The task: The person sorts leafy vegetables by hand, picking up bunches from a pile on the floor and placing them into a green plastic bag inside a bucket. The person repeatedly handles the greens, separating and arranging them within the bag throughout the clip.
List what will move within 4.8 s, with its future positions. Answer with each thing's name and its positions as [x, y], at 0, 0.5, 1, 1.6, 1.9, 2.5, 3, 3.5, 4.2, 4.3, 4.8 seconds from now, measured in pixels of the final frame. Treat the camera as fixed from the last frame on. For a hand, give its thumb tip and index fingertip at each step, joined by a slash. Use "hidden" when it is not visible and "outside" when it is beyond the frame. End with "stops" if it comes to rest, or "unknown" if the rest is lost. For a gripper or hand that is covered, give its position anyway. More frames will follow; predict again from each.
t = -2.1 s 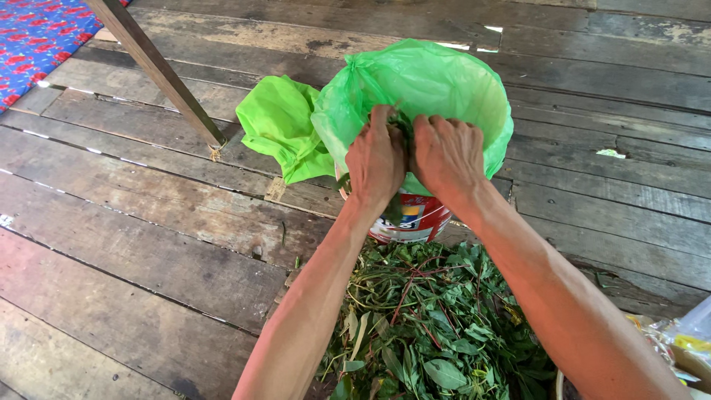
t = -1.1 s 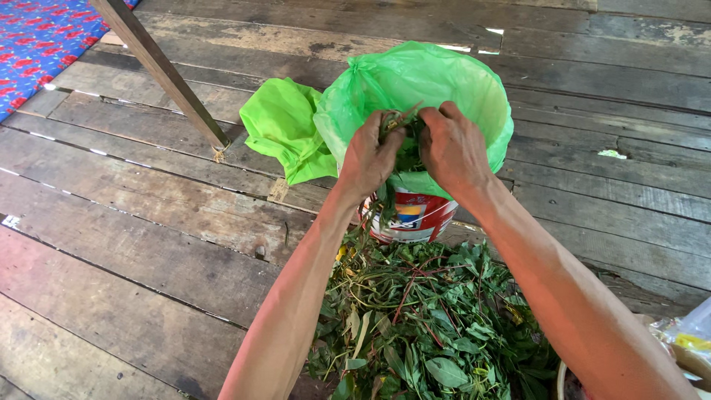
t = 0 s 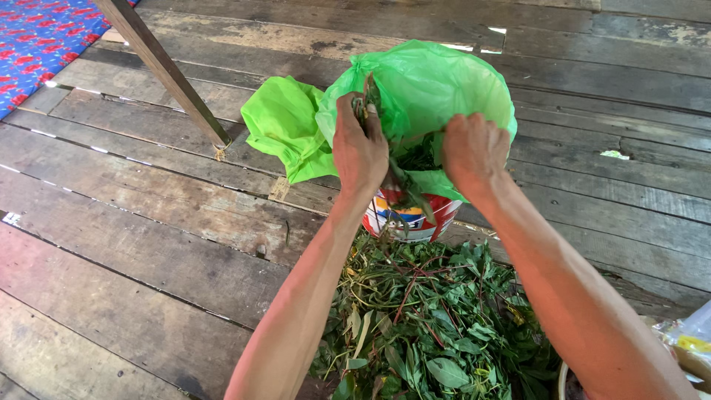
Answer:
bunch of leafy greens with red stems: [383, 150] [379, 136] [395, 137] [398, 134] [397, 134] [384, 135] [396, 139] [395, 143] [383, 143] [385, 141] [398, 135]
left hand: [371, 108]/[357, 100] [373, 101]/[375, 93] [399, 128]/[389, 116] [387, 131]/[383, 101] [402, 123]/[396, 108] [379, 126]/[373, 107] [395, 135]/[393, 117] [384, 115]/[382, 119] [360, 119]/[367, 122] [364, 119]/[370, 118] [395, 112]/[385, 109]
right hand: [460, 136]/[458, 139] [445, 129]/[442, 103] [415, 137]/[411, 117] [420, 131]/[404, 113] [410, 138]/[403, 131] [432, 134]/[411, 96] [414, 135]/[417, 130] [401, 150]/[403, 130] [470, 64]/[469, 70] [479, 64]/[473, 71] [423, 124]/[429, 95]

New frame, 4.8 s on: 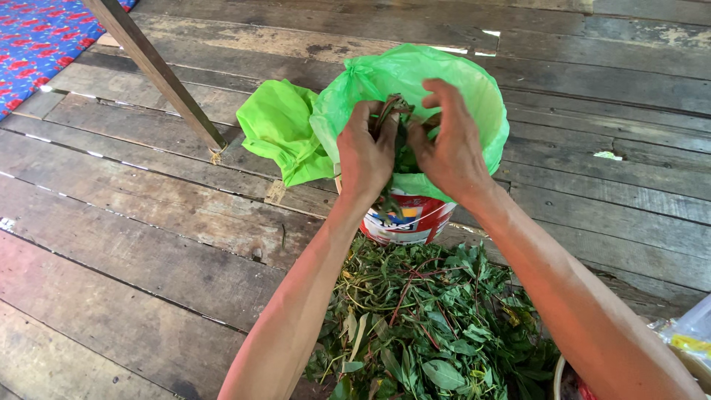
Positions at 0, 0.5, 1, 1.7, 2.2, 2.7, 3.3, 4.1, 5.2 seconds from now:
bunch of leafy greens with red stems: [397, 138] [389, 138] [395, 150] [387, 150] [399, 143] stops
left hand: [394, 115]/[384, 112] [386, 132]/[381, 101] [379, 122]/[374, 107] [361, 120]/[366, 108] [398, 133]/[394, 119] [384, 140]/[374, 139] [391, 135]/[388, 121] [396, 140]/[389, 121] [391, 141]/[387, 127]
right hand: [421, 127]/[428, 98] [398, 137]/[394, 119] [408, 143]/[406, 138] [414, 144]/[412, 126] [416, 141]/[409, 133] [412, 155]/[411, 148] [407, 138]/[402, 115] [409, 150]/[404, 142] [410, 150]/[403, 139]

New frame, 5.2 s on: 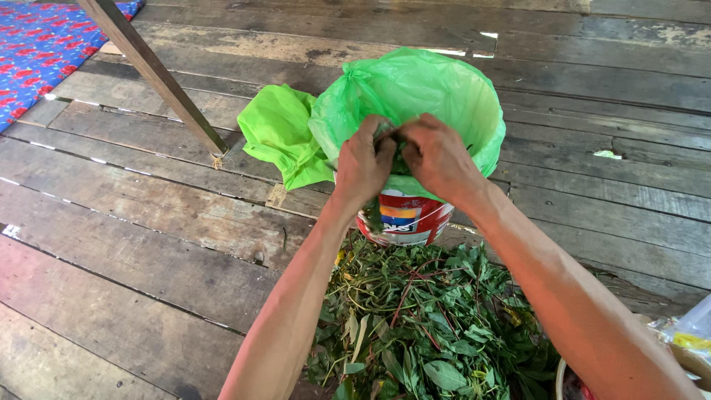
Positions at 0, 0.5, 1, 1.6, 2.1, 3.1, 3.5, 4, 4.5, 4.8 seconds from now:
bunch of leafy greens with red stems: [394, 147] [378, 147] [397, 146] [394, 147] [397, 150] [398, 148] [389, 149] [391, 143] [399, 146] [399, 153]
left hand: [389, 142]/[385, 128] [374, 127]/[374, 120] [392, 146]/[399, 122] [387, 133]/[388, 124] [392, 152]/[389, 136] [391, 122]/[400, 122] [364, 124]/[374, 123] [376, 129]/[382, 115] [393, 142]/[395, 122] [395, 155]/[399, 132]
right hand: [408, 151]/[401, 140] [430, 138]/[419, 112] [412, 153]/[401, 132] [420, 144]/[417, 125] [411, 147]/[403, 137] [421, 133]/[404, 136] [437, 136]/[437, 129] [429, 145]/[426, 136] [411, 145]/[410, 134] [412, 158]/[408, 141]

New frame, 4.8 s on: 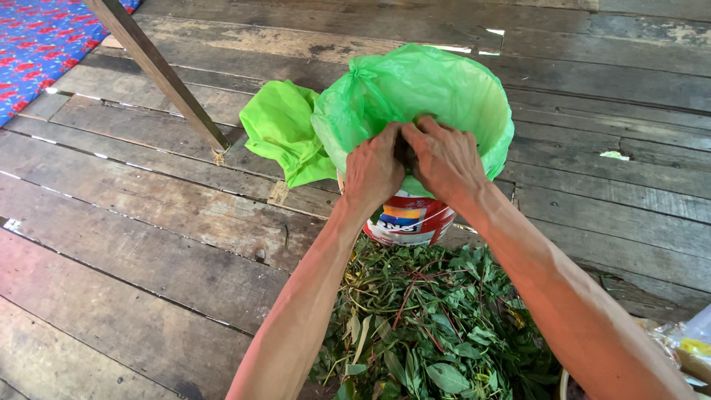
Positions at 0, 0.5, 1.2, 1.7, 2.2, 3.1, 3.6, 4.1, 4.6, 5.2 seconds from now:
bunch of leafy greens with red stems: [402, 151] [379, 151] [398, 140] [408, 132] [405, 141] [398, 134] [411, 139] [405, 142] [412, 136] [405, 140]
left hand: [398, 153]/[402, 130] [366, 129]/[365, 120] [393, 125]/[395, 112] [404, 134]/[397, 121] [391, 131]/[400, 122] [381, 114]/[379, 112] [403, 146]/[393, 139] [395, 146]/[393, 131] [397, 135]/[389, 99] [403, 146]/[399, 132]
right hand: [415, 157]/[411, 140] [441, 144]/[438, 130] [406, 142]/[405, 114] [437, 121]/[443, 132] [424, 147]/[422, 133] [414, 131]/[417, 119] [422, 133]/[416, 121] [415, 148]/[411, 133] [430, 126]/[420, 112] [416, 136]/[410, 128]

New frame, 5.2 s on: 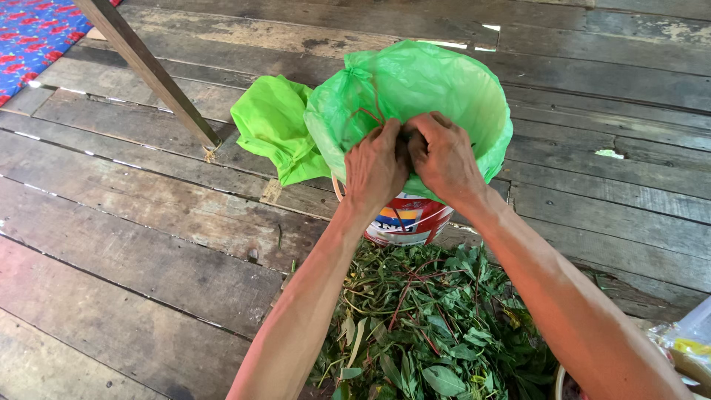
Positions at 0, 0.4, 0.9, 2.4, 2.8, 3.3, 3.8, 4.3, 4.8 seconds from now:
bunch of leafy greens with red stems: [404, 140] [407, 138] [403, 133] [418, 127] [409, 142] [379, 120] [378, 120] [411, 132] [411, 138]
left hand: [402, 146]/[398, 132] [394, 128]/[393, 119] [398, 127]/[393, 127] [409, 119]/[407, 101] [403, 139]/[401, 126] [372, 113]/[380, 110] [374, 110]/[378, 103] [403, 132]/[397, 103] [403, 139]/[392, 141]
right hand: [416, 136]/[410, 128] [432, 139]/[421, 118] [414, 143]/[407, 121] [432, 120]/[437, 110] [421, 138]/[413, 124] [394, 141]/[404, 139] [414, 151]/[411, 142] [425, 130]/[416, 123] [420, 130]/[418, 118]

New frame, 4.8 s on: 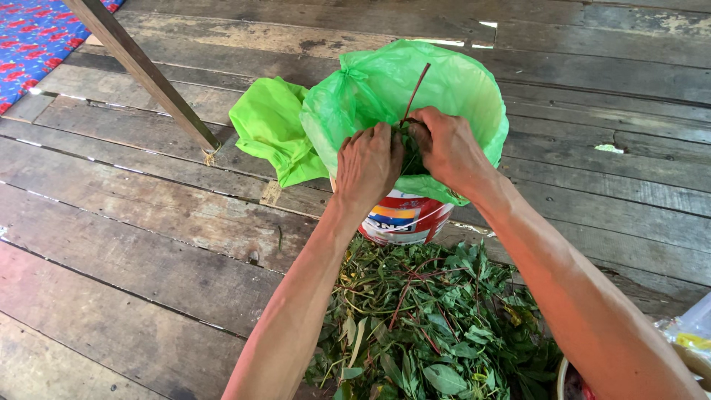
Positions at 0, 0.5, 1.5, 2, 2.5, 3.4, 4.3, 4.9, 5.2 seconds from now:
bunch of leafy greens: hidden hidden hidden hidden hidden [448, 259] [457, 225] [416, 174] [423, 161]
left hand: [397, 138]/[386, 141] [379, 128]/[372, 120] [397, 145]/[385, 143] [391, 151]/[390, 119] [430, 253]/[437, 233] [438, 257]/[429, 243] [457, 251]/[465, 183] [402, 159]/[405, 133] [425, 160]/[412, 122]
right hand: [414, 129]/[411, 117] [410, 135]/[416, 128] [410, 147]/[409, 131] [412, 152]/[411, 136] [463, 237]/[459, 222] [453, 258]/[462, 258] [462, 218]/[466, 211] [425, 148]/[422, 134] [428, 130]/[421, 121]

